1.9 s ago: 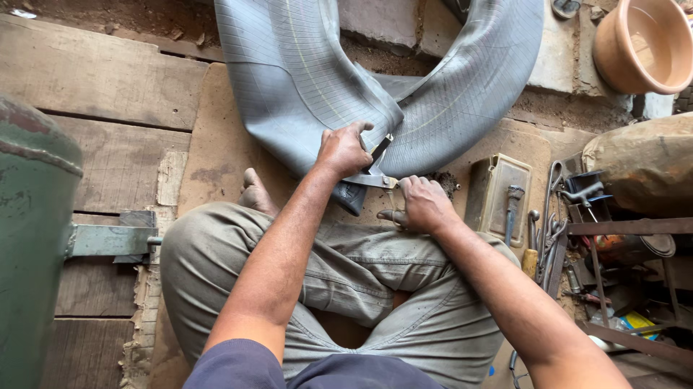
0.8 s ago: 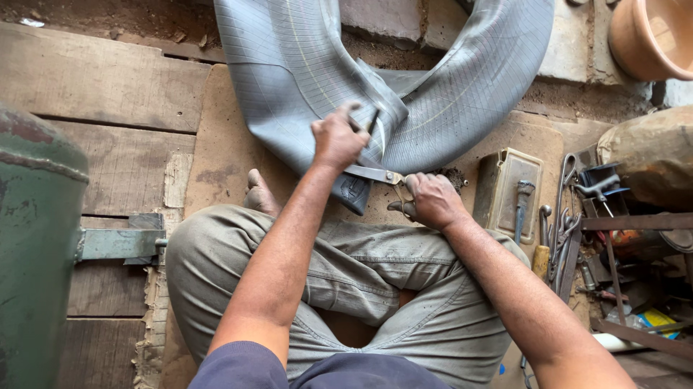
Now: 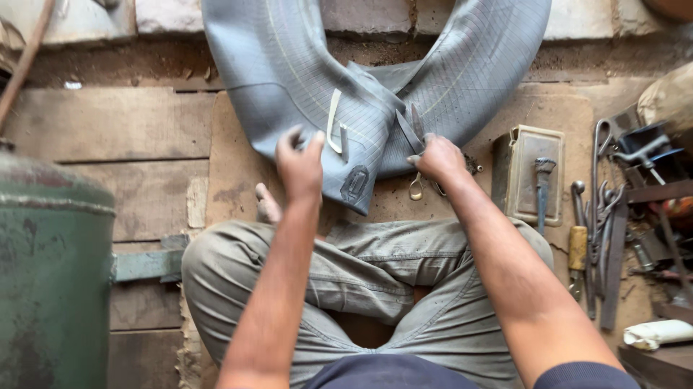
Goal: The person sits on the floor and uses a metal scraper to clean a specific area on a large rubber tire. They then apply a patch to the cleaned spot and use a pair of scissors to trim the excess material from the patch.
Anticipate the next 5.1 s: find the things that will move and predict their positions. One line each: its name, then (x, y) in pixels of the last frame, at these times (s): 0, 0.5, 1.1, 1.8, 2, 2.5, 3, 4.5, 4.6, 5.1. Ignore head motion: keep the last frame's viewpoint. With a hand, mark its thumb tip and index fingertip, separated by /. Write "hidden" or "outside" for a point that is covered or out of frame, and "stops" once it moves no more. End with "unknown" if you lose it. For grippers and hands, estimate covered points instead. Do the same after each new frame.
metal scissors with brass handles: (420, 147) (422, 143) (405, 169) (413, 182) (410, 182) (407, 184) (402, 186) (398, 198) (397, 197) (399, 190)
left hand: (319, 137)/(301, 129) (331, 176)/(343, 174) (320, 176)/(339, 171) (318, 177)/(339, 170) (318, 176)/(341, 170) stops
right hand: (409, 159)/(428, 141) (417, 149)/(415, 142) (392, 167)/(398, 177) (369, 177)/(380, 178) (367, 178)/(381, 182) (360, 175)/(373, 174) (355, 178)/(367, 173) (348, 197)/(361, 195) (348, 197)/(359, 193) (350, 181)/(363, 175)

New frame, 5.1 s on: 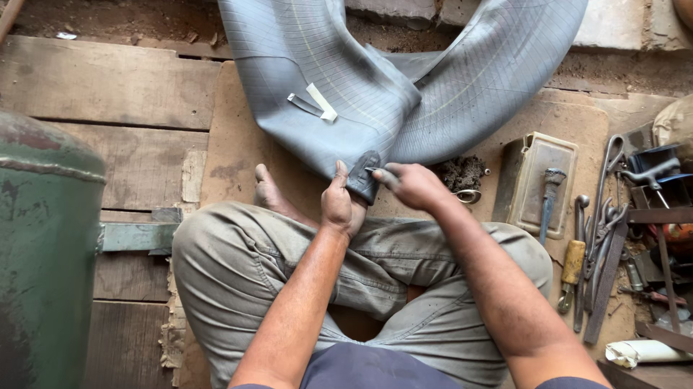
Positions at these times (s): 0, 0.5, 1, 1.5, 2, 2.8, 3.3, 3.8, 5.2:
metal scissors with brass handles: (420, 186) (420, 184) (428, 184) (430, 186) (431, 186) (433, 184) (434, 183) (433, 183) (428, 181)
right hand: (371, 172)/(384, 166) (375, 170)/(382, 172) (383, 174)/(393, 181) (380, 176)/(394, 181) (379, 177)/(395, 182) (381, 173)/(398, 177) (385, 170)/(400, 176) (384, 168)/(396, 171) (383, 166)/(395, 172)

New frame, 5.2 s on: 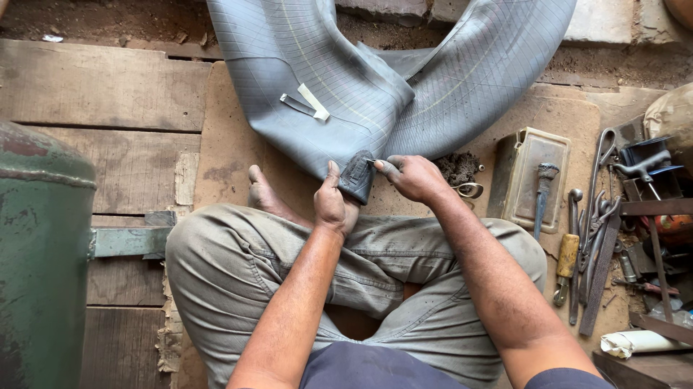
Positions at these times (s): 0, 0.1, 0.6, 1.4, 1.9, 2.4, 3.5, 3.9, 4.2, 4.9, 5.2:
metal scissors with brass handles: (420, 177) (424, 177) (421, 178) (423, 185) (429, 181) (421, 186) (445, 173) stops
black rubber patch strip with white backing: (306, 104) (306, 104) (306, 104) (306, 104) (306, 104) (306, 104) (306, 104) (314, 102) (389, 137) (390, 175) (381, 177)
large grey rubber inner tube: (377, 81) (376, 82) (375, 82) (377, 80) (377, 82) (377, 84) (363, 77) (362, 71) (374, 83) stops
left hand: (327, 162)/(352, 160) (327, 163)/(351, 159) (327, 163)/(351, 159) (328, 162)/(350, 162) (327, 161)/(356, 157) (327, 163)/(355, 157) (313, 156)/(336, 150) (314, 151)/(337, 151) (336, 153)/(333, 165) (389, 176)/(372, 156) (364, 168)/(343, 143)
right hand: (375, 163)/(387, 169) (379, 161)/(388, 166) (377, 163)/(391, 178) (378, 166)/(394, 173) (379, 163)/(394, 170) (374, 166)/(388, 172) (345, 116)/(350, 111) (316, 108)/(322, 102) (389, 140)/(391, 137) (401, 186)/(402, 178) (400, 187)/(401, 182)

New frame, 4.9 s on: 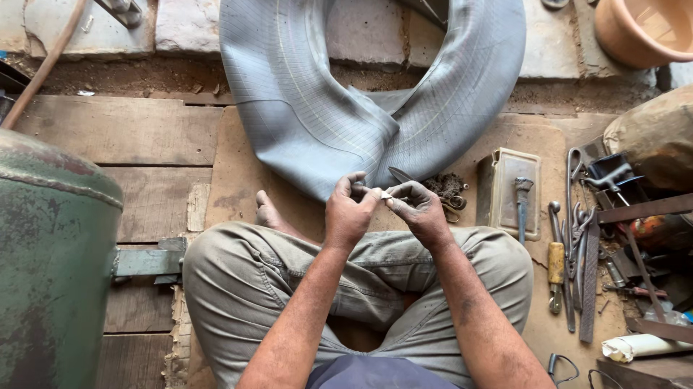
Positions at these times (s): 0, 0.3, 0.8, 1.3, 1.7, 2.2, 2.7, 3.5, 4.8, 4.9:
black rubber patch strip with white backing: (379, 193) (372, 196) (366, 191) (366, 190) (356, 193) (350, 194) (348, 195) (350, 195) (358, 192) (357, 192)
left hand: (377, 190)/(362, 175) (356, 186)/(337, 167) (346, 181)/(333, 166) (334, 200)/(305, 199) (342, 205)/(333, 198) (341, 203)/(333, 198) stops
right hand: (389, 201)/(390, 194) (388, 202)/(389, 199) (360, 207)/(367, 178) (365, 186)/(362, 181) (357, 188)/(359, 183) (355, 188)/(354, 184) (354, 189)/(353, 185) (356, 191)/(353, 187) (360, 185)/(359, 181) (354, 182)/(355, 179)

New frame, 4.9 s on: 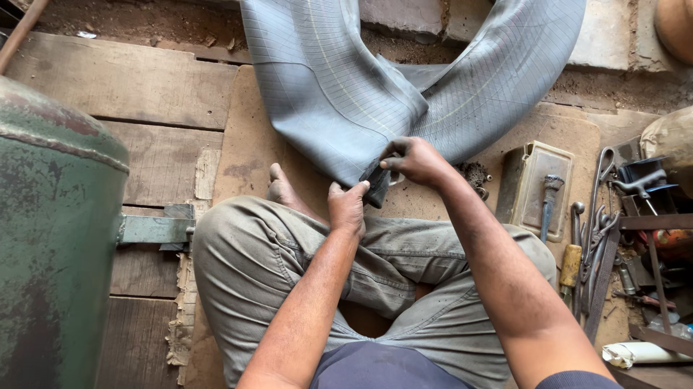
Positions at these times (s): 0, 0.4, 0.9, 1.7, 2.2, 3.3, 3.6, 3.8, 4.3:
large grey rubber inner tube: (391, 93) (391, 91) (392, 91) (400, 90) stops
left hand: (366, 181)/(356, 178) (366, 182)/(354, 181) (362, 178)/(355, 178) (368, 184)/(356, 168) (368, 168)/(366, 165) (374, 172)/(368, 166) (372, 167)/(371, 163) (373, 167)/(372, 164) (378, 168)/(378, 166)

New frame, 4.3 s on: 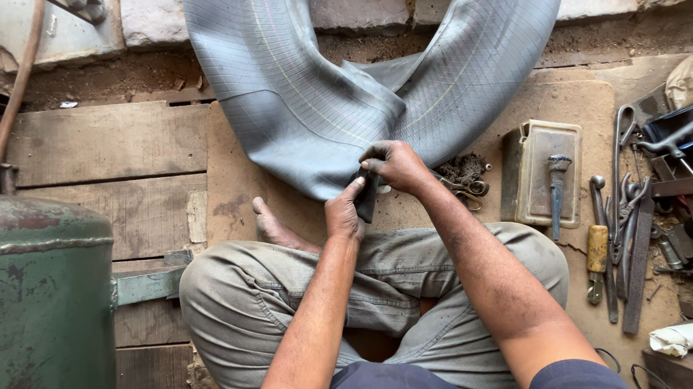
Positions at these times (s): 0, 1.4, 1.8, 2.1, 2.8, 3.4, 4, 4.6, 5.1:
metal scissors with brass handles: (448, 184) (448, 184) (440, 185) (441, 186) (445, 187) (426, 221) (417, 215) (390, 197) (378, 187)
black rubber patch strip with white backing: (371, 182) (375, 171) (375, 174) (373, 174) (375, 173) (376, 172) (373, 167) stops
large grey rubber inner tube: (368, 94) (350, 101) stops
left hand: (360, 180)/(361, 176) (364, 166)/(359, 142) (359, 166)/(362, 158) (357, 174)/(374, 154) (361, 155)/(367, 146) (364, 161)/(364, 157) stops
right hand: (363, 165)/(362, 162) (440, 170)/(442, 160) (460, 191)/(453, 174) (466, 202)/(468, 194) (489, 191)/(480, 190) (443, 255)/(472, 222) (426, 243)/(463, 224) (397, 219)/(425, 195) (389, 212)/(418, 186)

